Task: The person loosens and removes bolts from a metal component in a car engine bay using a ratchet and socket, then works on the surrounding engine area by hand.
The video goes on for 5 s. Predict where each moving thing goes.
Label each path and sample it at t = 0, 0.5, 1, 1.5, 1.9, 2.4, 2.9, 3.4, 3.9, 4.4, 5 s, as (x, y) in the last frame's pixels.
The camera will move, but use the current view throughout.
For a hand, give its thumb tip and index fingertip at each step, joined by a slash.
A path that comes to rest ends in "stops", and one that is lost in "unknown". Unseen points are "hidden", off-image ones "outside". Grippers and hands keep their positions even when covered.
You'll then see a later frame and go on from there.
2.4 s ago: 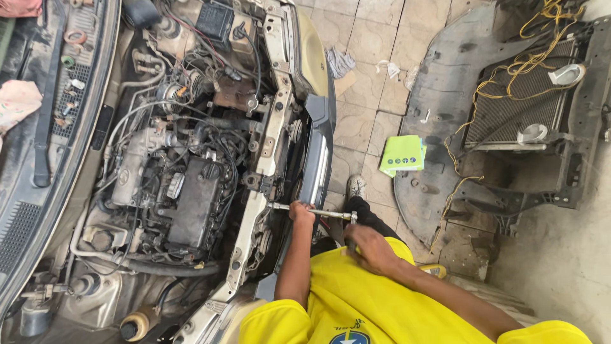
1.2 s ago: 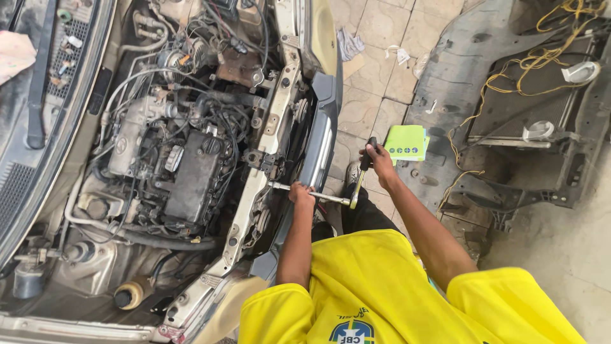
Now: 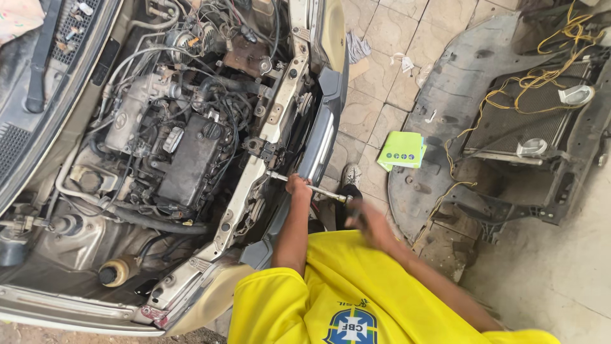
ratchet wrench with extension bar and socket: (336, 197) (340, 190) (344, 192) (345, 193) (345, 194) (335, 196) (339, 183) (351, 195) (356, 208) (368, 209) (370, 210)
left hand: (295, 171)/(298, 173) (297, 170)/(298, 174) (299, 172)/(303, 174) (300, 173)/(303, 174) (301, 173)/(305, 175) (298, 165)/(301, 167) (302, 160)/(303, 169) (309, 181)/(311, 191) (308, 183)/(311, 192) (309, 189)/(312, 197) (303, 198)/(310, 197)
right hand: (349, 221)/(350, 205) (354, 187)/(357, 173) (368, 173)/(367, 170) (375, 133)/(371, 144) (378, 135)/(372, 145) (357, 143)/(359, 154) (381, 132)/(378, 137) (376, 156)/(379, 158) (392, 170)/(392, 169) (408, 169)/(404, 170) (398, 189)/(403, 175)

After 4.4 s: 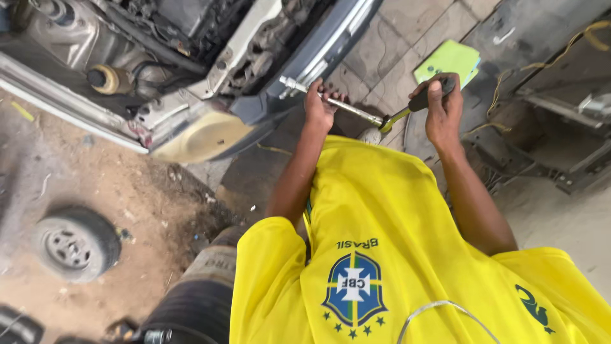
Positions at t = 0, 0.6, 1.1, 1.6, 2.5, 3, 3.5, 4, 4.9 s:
ratchet wrench with extension bar and socket: (372, 119) (375, 122) (358, 117) (355, 116) (364, 105) (368, 103) (359, 114) stops
left hand: (320, 79)/(321, 89) (311, 88)/(319, 89) (316, 62)/(329, 70) (326, 60)/(338, 71) (324, 58)/(341, 70) (348, 81)/(351, 85) (346, 75)/(344, 83) (341, 78)/(343, 83) (343, 80)/(345, 84)
right hand: (435, 85)/(430, 86) (412, 107)/(426, 92) (397, 104)/(413, 98) (395, 102)/(407, 101) (396, 91)/(409, 88) (397, 77)/(409, 71) (426, 79)/(421, 79) (395, 107)/(395, 102) (390, 122)/(395, 116)

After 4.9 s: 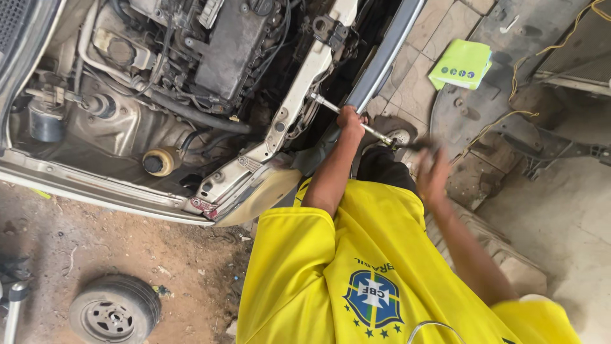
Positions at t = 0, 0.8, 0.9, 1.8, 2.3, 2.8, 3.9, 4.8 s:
right hand: (420, 152)/(423, 144) (434, 137)/(437, 130) (403, 181)/(408, 167) (394, 189)/(400, 178) (449, 83)/(441, 86) (406, 166)/(413, 156) (457, 92)/(453, 88) (453, 87)/(453, 83)

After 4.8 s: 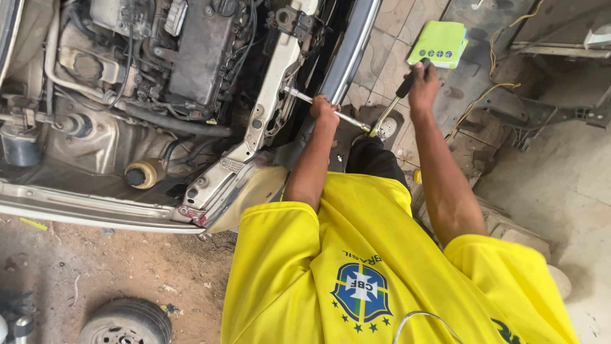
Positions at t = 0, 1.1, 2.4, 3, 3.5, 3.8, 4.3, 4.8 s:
ratchet wrench with extension bar and socket: (363, 127) (359, 127) (357, 122) (362, 122) (358, 123) (357, 122) (364, 112) (364, 115)
right hand: (420, 64)/(421, 61) (395, 129)/(405, 118) (367, 175)/(377, 158) (418, 57)/(414, 62) (388, 134)/(392, 124) (359, 178)/(370, 157) (399, 113)/(399, 101) (419, 63)/(410, 68)

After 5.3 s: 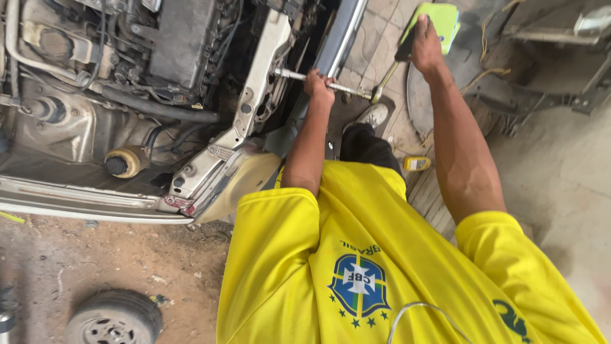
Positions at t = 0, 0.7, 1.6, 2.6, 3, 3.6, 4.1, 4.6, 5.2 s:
ratchet wrench with extension bar and socket: (364, 94) (359, 106) (357, 105) (363, 103) (361, 119) (354, 117) (355, 116) (353, 115) (345, 123)
left hand: (316, 68)/(319, 74) (316, 75)/(319, 78) (332, 75)/(334, 85) (334, 79)/(338, 85) (337, 87)/(338, 95) (315, 86)/(318, 89) (315, 85)/(320, 86) (314, 87)/(319, 87) (309, 85)/(315, 95)
right hand: (424, 13)/(416, 22) (380, 137)/(386, 118) (407, 90)/(402, 84) (431, 47)/(425, 46) (412, 106)/(428, 95) (384, 121)/(402, 110) (380, 117)/(399, 106) (374, 119)/(392, 107) (357, 162)/(363, 142)

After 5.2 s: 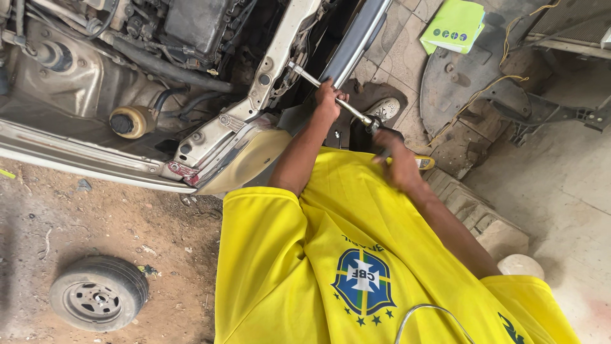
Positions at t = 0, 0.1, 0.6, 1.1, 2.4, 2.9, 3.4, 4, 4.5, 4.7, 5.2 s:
ratchet wrench with extension bar and socket: (363, 118) (362, 117) (359, 117) (338, 115) (342, 113) (344, 118) (350, 115) (350, 117) (355, 110) stops
left hand: (330, 75)/(334, 86) (331, 74)/(335, 85) (321, 72)/(326, 83) (299, 74)/(300, 89) (304, 72)/(305, 86) (308, 75)/(309, 88) (308, 75)/(309, 87) (311, 76)/(311, 87) (310, 73)/(311, 84) stops
right hand: (373, 156)/(382, 136) (399, 124)/(403, 109) (440, 59)/(456, 49) outside (423, 120)/(435, 117) (416, 58)/(419, 53) (351, 166)/(356, 157) (404, 58)/(402, 58) (374, 137)/(383, 118) (404, 64)/(397, 62) (363, 154)/(371, 135)

